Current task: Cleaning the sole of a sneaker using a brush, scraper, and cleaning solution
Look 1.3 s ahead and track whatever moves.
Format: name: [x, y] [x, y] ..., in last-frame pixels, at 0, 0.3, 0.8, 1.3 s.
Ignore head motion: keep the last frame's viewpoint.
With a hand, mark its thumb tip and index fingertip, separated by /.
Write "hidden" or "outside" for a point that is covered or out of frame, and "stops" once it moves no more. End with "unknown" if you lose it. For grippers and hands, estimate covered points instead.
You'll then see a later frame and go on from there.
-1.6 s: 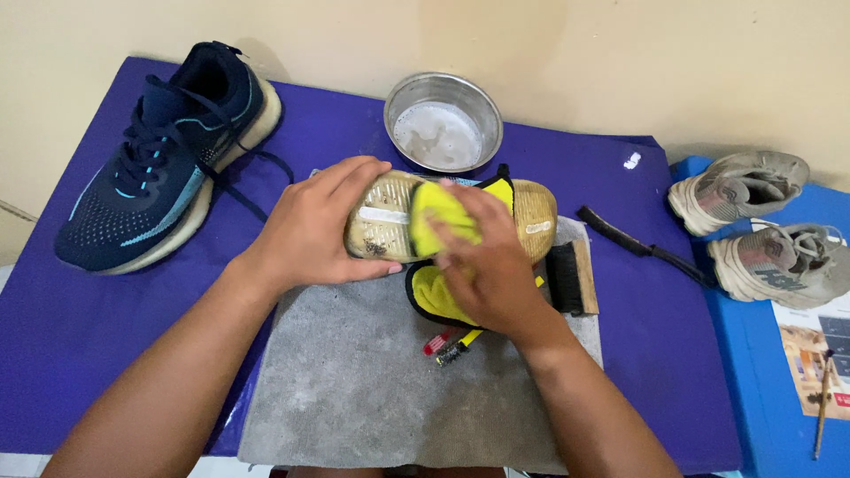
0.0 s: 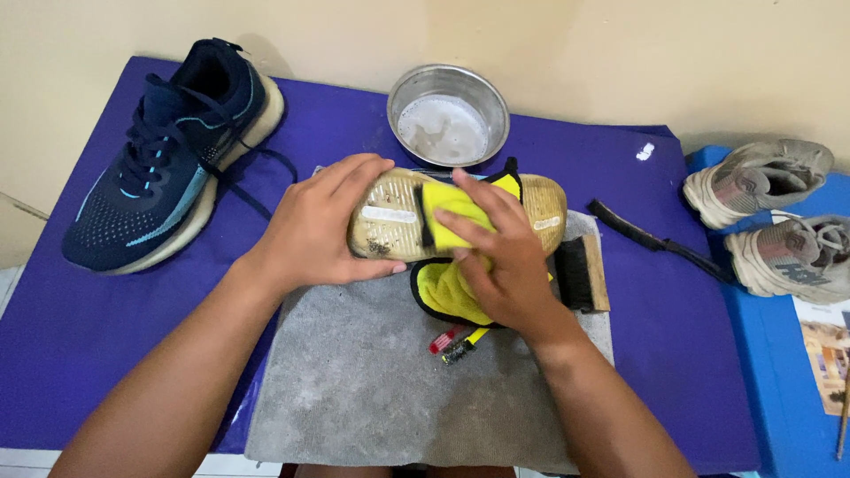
yellow cloth with black trim: [460, 247] [461, 248] [539, 255] [758, 378]
right hand: [454, 253]/[435, 236] [466, 244]/[440, 228] [646, 232]/[625, 210] [750, 317]/[754, 303]

